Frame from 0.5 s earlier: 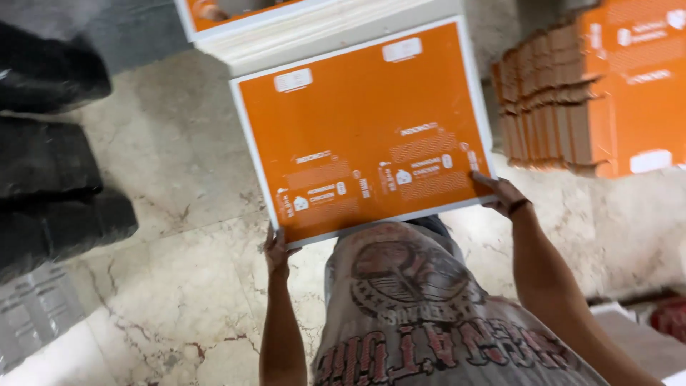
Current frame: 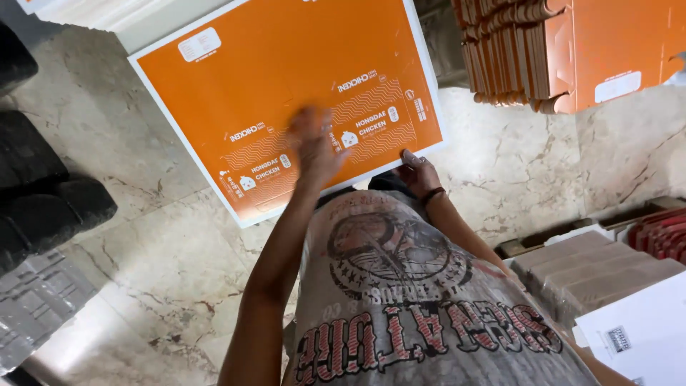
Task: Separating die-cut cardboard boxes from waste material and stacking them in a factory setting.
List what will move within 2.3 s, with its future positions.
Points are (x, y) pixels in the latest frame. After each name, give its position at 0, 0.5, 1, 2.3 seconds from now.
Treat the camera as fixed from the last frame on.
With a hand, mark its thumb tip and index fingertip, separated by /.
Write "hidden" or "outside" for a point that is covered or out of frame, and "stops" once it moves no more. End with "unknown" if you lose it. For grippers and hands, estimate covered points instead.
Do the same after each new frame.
stack of orange die-cut cardboard sheets: (287, 91) (305, 83) (294, 84) (293, 80)
left hand: (345, 150)/(326, 115) (379, 130)/(398, 83) (409, 117)/(396, 53) (405, 62)/(354, 15)
right hand: (402, 153)/(407, 157) (396, 151)/(403, 161) (429, 127)/(437, 137) (428, 58)/(422, 82)

